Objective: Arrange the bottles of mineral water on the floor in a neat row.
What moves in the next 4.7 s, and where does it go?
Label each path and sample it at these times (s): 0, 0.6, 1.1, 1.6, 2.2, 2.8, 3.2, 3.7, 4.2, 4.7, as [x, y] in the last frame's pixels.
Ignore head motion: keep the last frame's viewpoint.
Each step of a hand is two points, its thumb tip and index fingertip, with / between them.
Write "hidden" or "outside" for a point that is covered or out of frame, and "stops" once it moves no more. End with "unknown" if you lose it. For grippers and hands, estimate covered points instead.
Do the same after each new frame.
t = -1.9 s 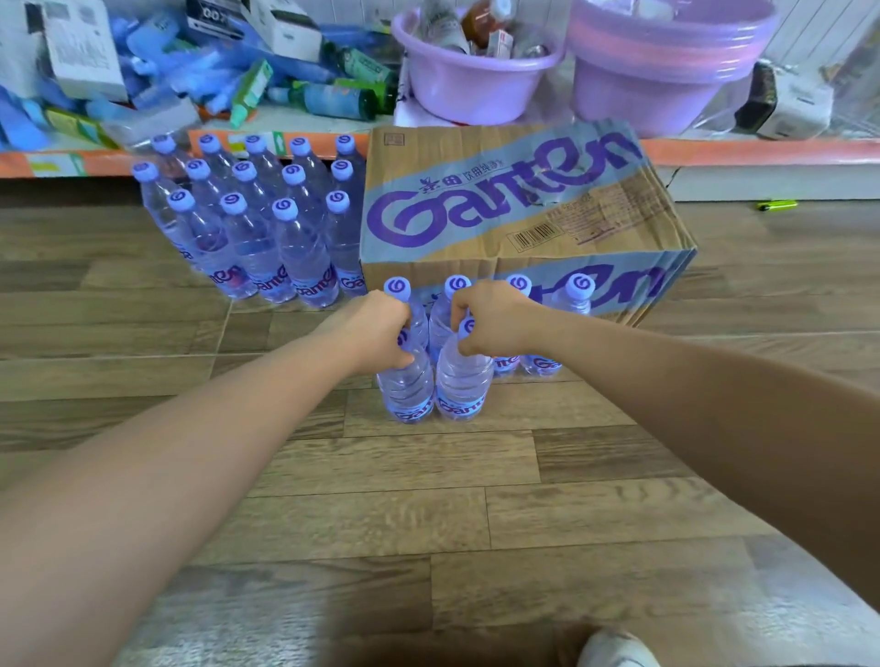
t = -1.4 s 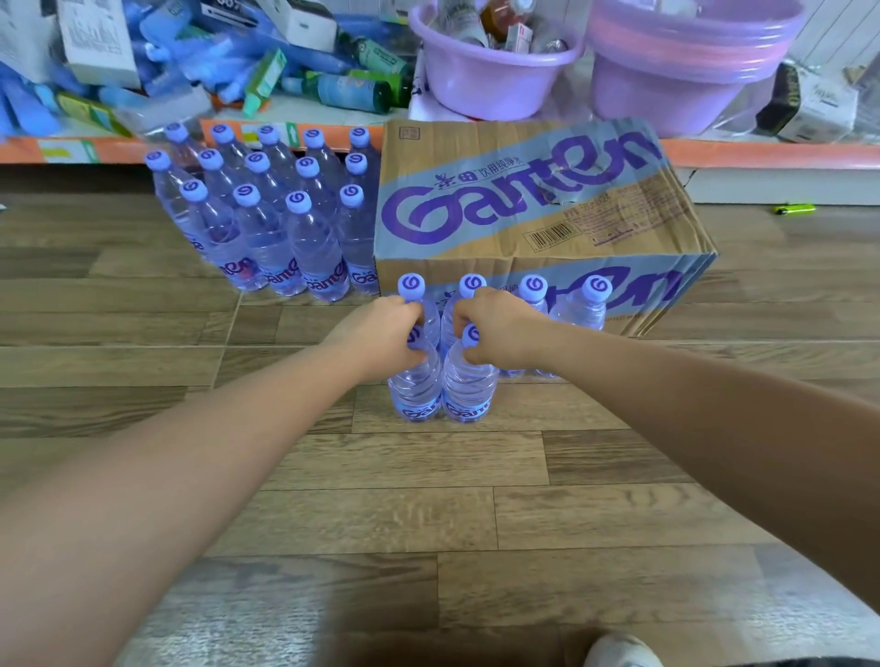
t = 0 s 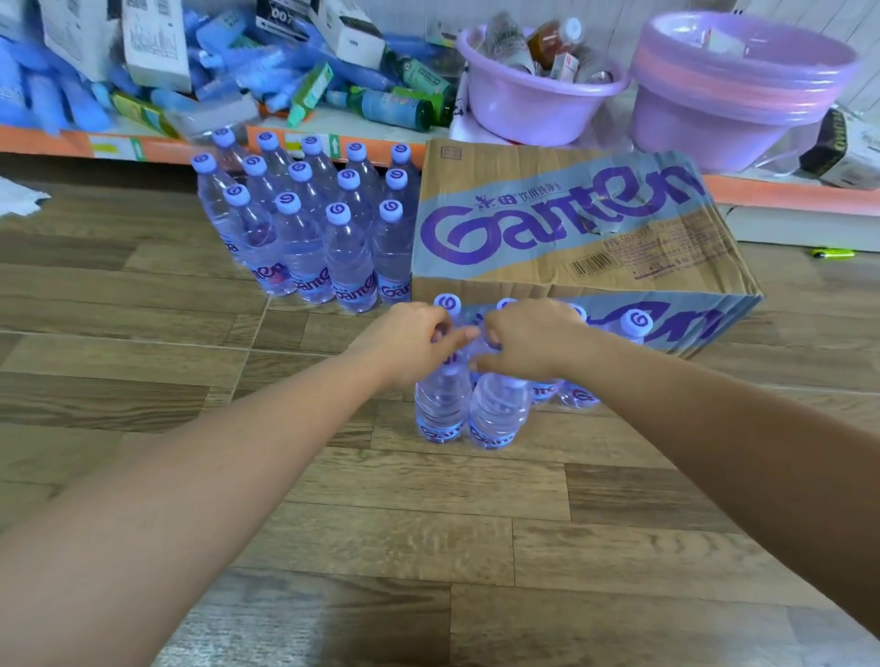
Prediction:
Ganten water bottle: [349, 261] [349, 261] [347, 254] [326, 243] [376, 95] [839, 194] [869, 317] [751, 363] [724, 367] [738, 352]
Ganten water bottle: [393, 256] [393, 256] [391, 262] [380, 246] [467, 101] outside outside [762, 365] [743, 368] [739, 364]
left hand: [474, 326]/[440, 341] [362, 244]/[348, 200] [336, 223]/[339, 211] [311, 199]/[314, 176] outside [804, 107]/[777, 98] [808, 253]/[800, 242] [723, 330]/[716, 298] [691, 336]/[695, 313] [721, 314]/[694, 285]
right hand: [470, 354]/[497, 339] [389, 240]/[394, 200] [393, 225]/[393, 206] [372, 190]/[380, 166] outside outside outside [761, 328]/[769, 310] [743, 338]/[744, 320] [732, 328]/[742, 307]

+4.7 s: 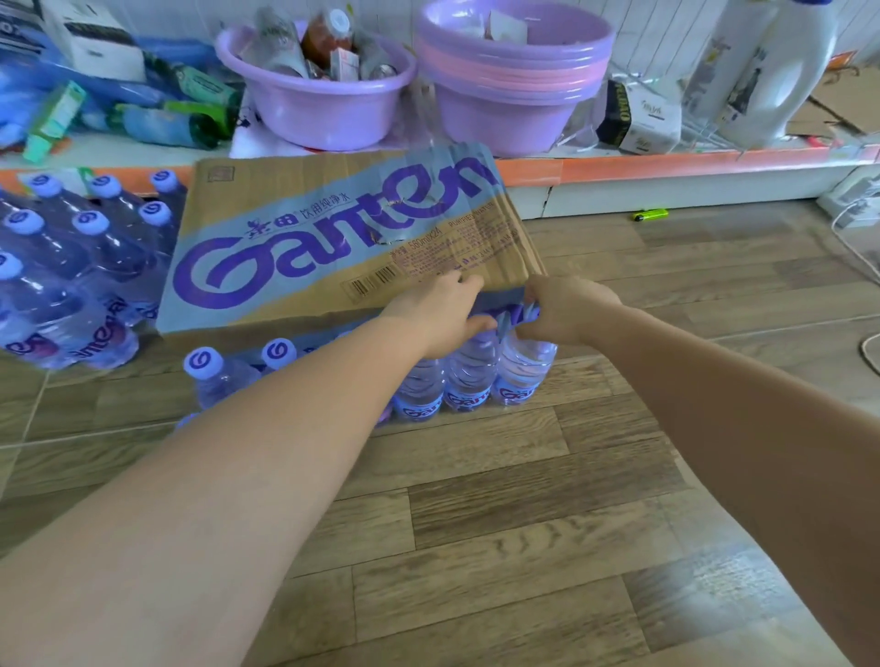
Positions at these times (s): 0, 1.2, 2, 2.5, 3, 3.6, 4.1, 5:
Ganten water bottle: [27, 333] [27, 333] outside outside outside [335, 359] [363, 428] [373, 436]
Ganten water bottle: [69, 316] [69, 316] [80, 362] [11, 351] [160, 237] [453, 349] [432, 416] [436, 438]
left hand: [493, 316]/[474, 287] outside outside outside outside [355, 271]/[302, 259] [374, 395]/[353, 371] [350, 367]/[326, 349]
right hand: [518, 323]/[531, 298] outside [13, 328]/[18, 314] outside outside [430, 274]/[422, 255] [421, 388]/[422, 364] [321, 333]/[348, 321]

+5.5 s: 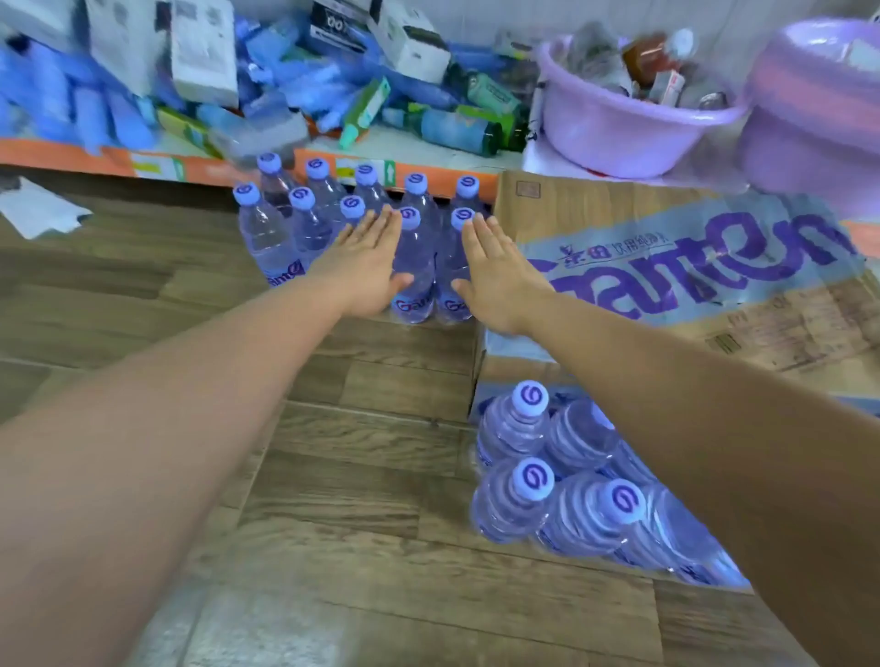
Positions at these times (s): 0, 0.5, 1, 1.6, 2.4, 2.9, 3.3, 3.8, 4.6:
Ganten water bottle: [413, 268] [416, 275] [391, 332] [371, 262] outside outside [796, 523] [762, 527] hidden
Ganten water bottle: [455, 268] [455, 276] [439, 309] [469, 209] outside outside outside [860, 548] hidden
left hand: [408, 272]/[393, 208] [398, 233]/[418, 204] [388, 276]/[392, 261] [386, 152]/[421, 124] outside outside outside outside [543, 336]/[535, 274]
right hand: [456, 276]/[470, 217] [459, 241]/[453, 198] [436, 253]/[432, 223] [465, 71]/[451, 54] outside outside outside outside [552, 344]/[557, 277]

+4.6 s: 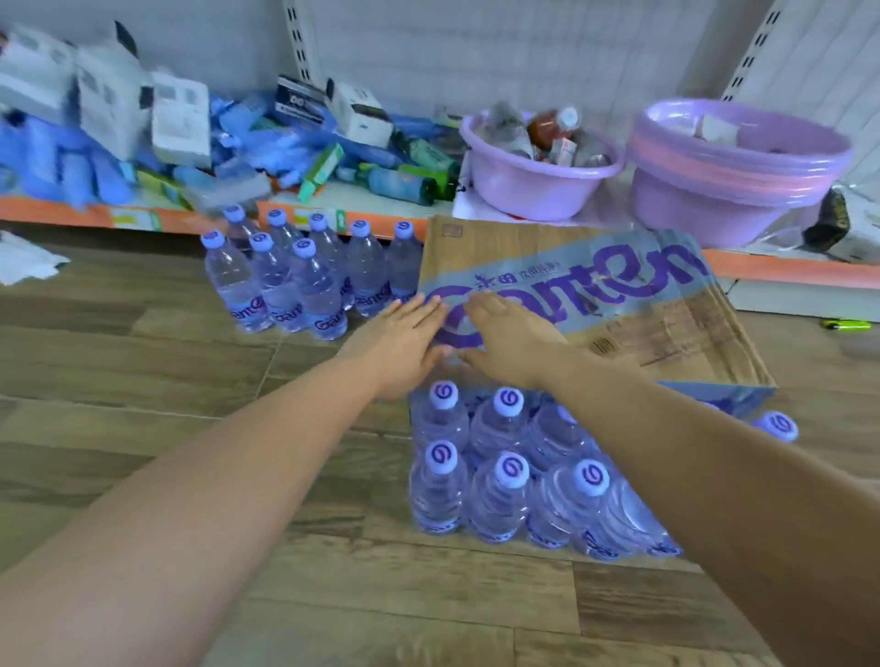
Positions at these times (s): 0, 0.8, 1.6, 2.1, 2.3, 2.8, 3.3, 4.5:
Ganten water bottle: [276, 282] [276, 282] [262, 324] [234, 473] [249, 525] [396, 577] [438, 583] [425, 555]
Ganten water bottle: [318, 289] [318, 289] [315, 343] [305, 470] [329, 519] [478, 566] [506, 571] [502, 571]
left hand: [449, 341]/[445, 294] [277, 270]/[271, 226] [236, 298]/[246, 288] [221, 419]/[218, 418] [244, 490]/[245, 469] [394, 544]/[384, 520] [447, 536]/[450, 524] [451, 487]/[431, 490]
right hand: [458, 348]/[465, 297] [298, 274]/[298, 236] [303, 320]/[306, 302] [278, 445]/[288, 420] [307, 490]/[318, 478] [465, 551]/[481, 516] [502, 564]/[521, 519] [439, 451]/[487, 463]

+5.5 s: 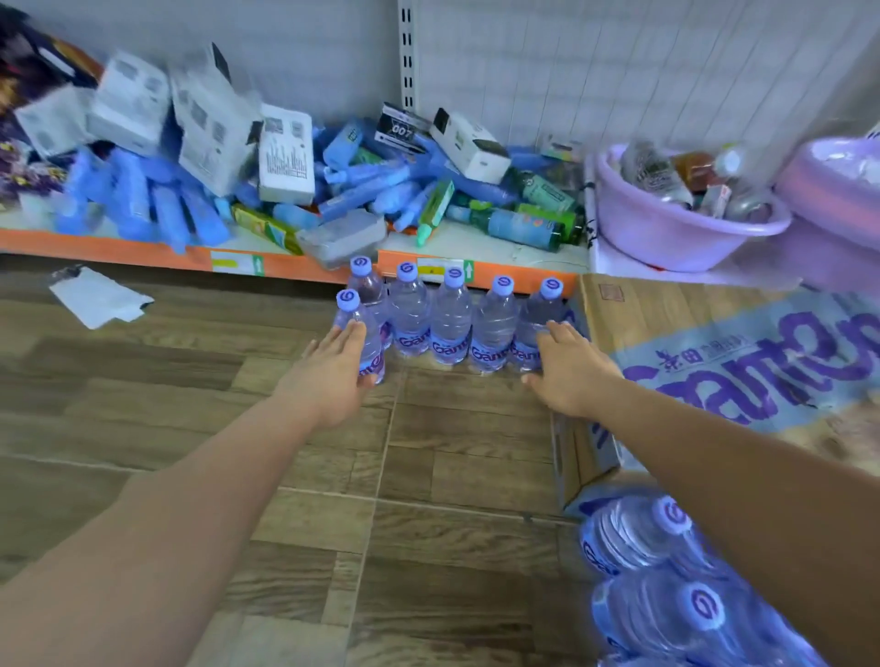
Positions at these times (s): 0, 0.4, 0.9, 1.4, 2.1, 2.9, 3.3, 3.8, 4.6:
Ganten water bottle: [360, 337] [360, 337] [370, 352] [403, 459] outside outside outside outside outside
Ganten water bottle: [538, 323] [538, 323] [537, 333] [542, 439] outside outside outside outside outside
left hand: [375, 369]/[359, 316] [393, 319]/[385, 269] [353, 326]/[347, 324] [381, 428]/[376, 409] outside outside outside outside outside/[865, 591]
right hand: [521, 369]/[537, 323] [548, 308]/[544, 264] [569, 316]/[545, 297] [561, 397]/[571, 402] outside outside outside outside outside

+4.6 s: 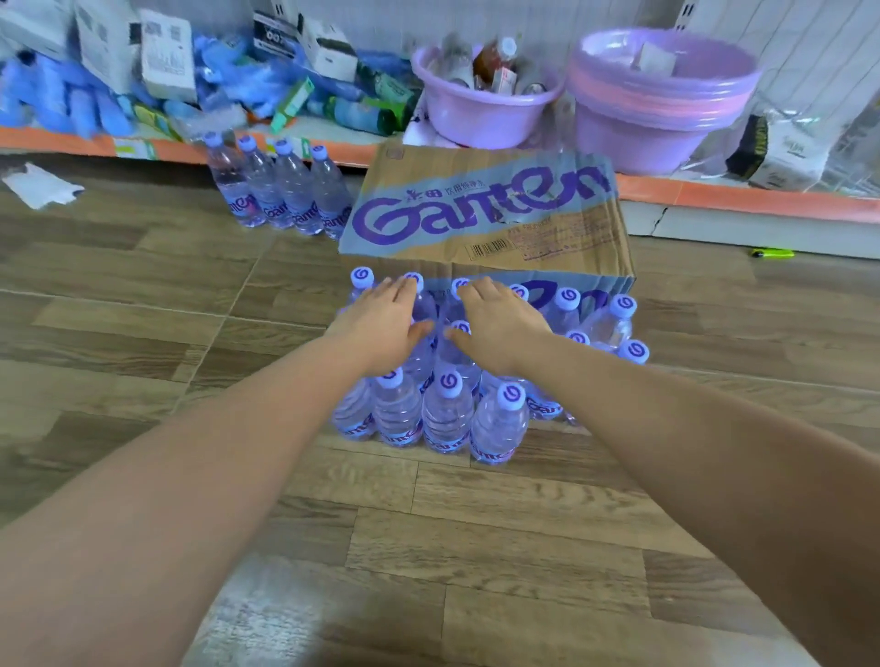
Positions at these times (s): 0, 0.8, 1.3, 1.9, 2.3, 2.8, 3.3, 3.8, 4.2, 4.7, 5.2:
Ganten water bottle: [297, 188] [297, 188] [297, 188] [299, 200] [275, 230] [225, 198] [406, 268] [567, 344] [578, 404] [561, 428] [556, 431]
Ganten water bottle: [331, 193] [331, 193] [331, 193] [323, 204] [309, 223] [292, 199] [486, 246] [666, 345] [662, 402] [620, 432] [604, 438]
left hand: [426, 322]/[412, 281] [253, 191]/[245, 160] [278, 160]/[283, 123] [284, 175]/[284, 161] [268, 188]/[255, 173] [216, 124]/[188, 96] [424, 186]/[387, 170] [608, 286]/[573, 264] [613, 354]/[589, 342] [583, 395]/[575, 382] [578, 403]/[566, 378]
right hand: [447, 326]/[463, 290] [297, 189]/[319, 163] [308, 167]/[318, 142] [322, 179]/[320, 165] [288, 186]/[296, 178] [252, 129]/[262, 116] [464, 163]/[470, 144] [712, 280]/[701, 263] [701, 352]/[692, 337] [643, 403]/[634, 379] [621, 411]/[617, 388]

